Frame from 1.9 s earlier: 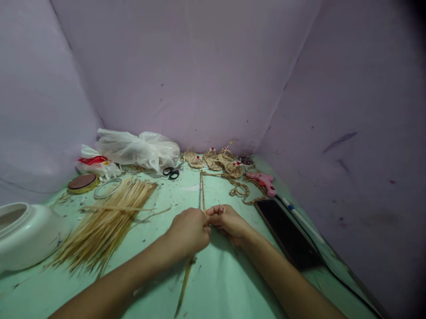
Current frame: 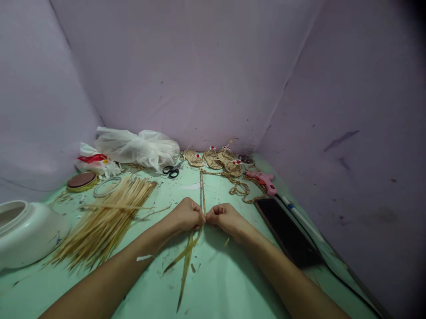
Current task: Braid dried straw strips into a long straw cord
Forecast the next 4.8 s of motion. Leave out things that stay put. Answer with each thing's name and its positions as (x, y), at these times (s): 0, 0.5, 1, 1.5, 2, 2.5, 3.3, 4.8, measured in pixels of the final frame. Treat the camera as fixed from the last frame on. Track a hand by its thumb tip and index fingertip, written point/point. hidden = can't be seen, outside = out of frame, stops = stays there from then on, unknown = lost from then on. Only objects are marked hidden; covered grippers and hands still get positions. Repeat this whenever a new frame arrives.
left hand: (202, 223)/(203, 226) (209, 247)/(210, 244) unknown
right hand: (209, 221)/(210, 225) (207, 220)/(206, 221) (205, 220)/(209, 223) (212, 222)/(208, 223) (210, 232)/(208, 236) (207, 220)/(207, 224) (205, 222)/(208, 227) (209, 226)/(209, 233)

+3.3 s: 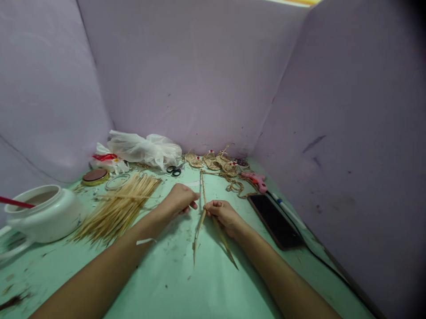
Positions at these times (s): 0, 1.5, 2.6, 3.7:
left hand: (204, 202)/(201, 210) (205, 215)/(202, 215) (203, 224)/(202, 221) (203, 218)/(200, 220)

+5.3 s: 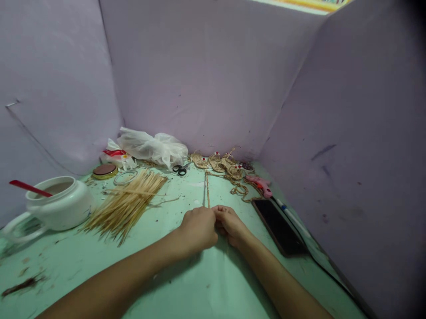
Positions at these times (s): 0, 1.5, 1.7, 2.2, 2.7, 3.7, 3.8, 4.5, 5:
dried straw strip: (134, 193) (134, 193) (134, 193) (134, 193) (128, 200) (147, 261) (147, 261) (178, 233) (182, 228)

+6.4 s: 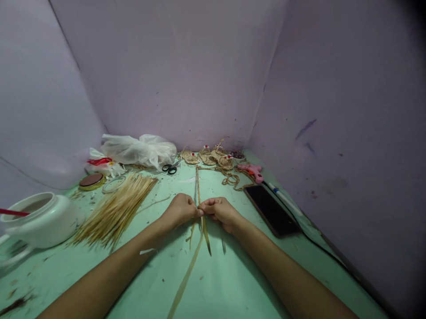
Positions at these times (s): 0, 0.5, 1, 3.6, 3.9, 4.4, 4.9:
braided straw cord: (199, 204) (198, 201) (199, 204) (196, 184) (201, 200) (199, 207) (197, 204)
dried straw strip: (188, 273) (224, 265) (229, 263) (203, 250) (230, 255) (210, 258) (206, 263)
right hand: (201, 210)/(202, 211) (197, 209)/(201, 213) (199, 214)/(200, 212) (208, 217)/(211, 216) (206, 203)/(205, 205) (202, 214)/(204, 217) (200, 213)/(200, 213)

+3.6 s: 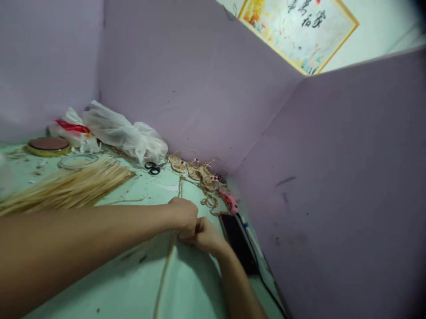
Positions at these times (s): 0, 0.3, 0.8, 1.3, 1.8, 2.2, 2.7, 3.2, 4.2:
braided straw cord: (181, 193) (181, 213) (175, 219) (175, 216) (174, 218) stops
dried straw strip: (165, 273) (195, 287) (170, 285) (166, 290) (186, 302) (186, 296) (186, 289) (145, 307) (143, 307)
right hand: (182, 233)/(184, 233) (185, 218)/(183, 220) (176, 228)/(177, 233) (175, 227)/(175, 227) (173, 226)/(173, 230) (178, 231)/(176, 236) (175, 232)/(174, 239) (172, 231)/(172, 233) (170, 227)/(171, 230)

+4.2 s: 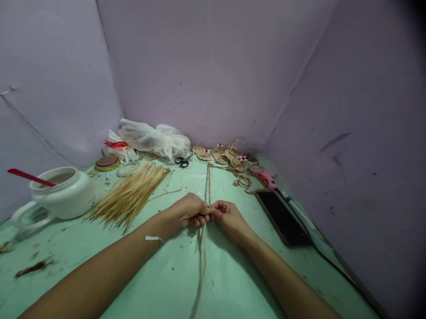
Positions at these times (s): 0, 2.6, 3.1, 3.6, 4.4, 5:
dried straw strip: (202, 270) hidden (194, 252) (190, 264) (189, 269) (166, 266)
dried straw strip: hidden (154, 178) (200, 174) (232, 230) (234, 232) (234, 240)
right hand: (208, 210)/(210, 212) (158, 162)/(160, 163) (204, 138)/(206, 143) (216, 204)/(219, 208) (213, 212)/(209, 214) (212, 214)/(212, 221)

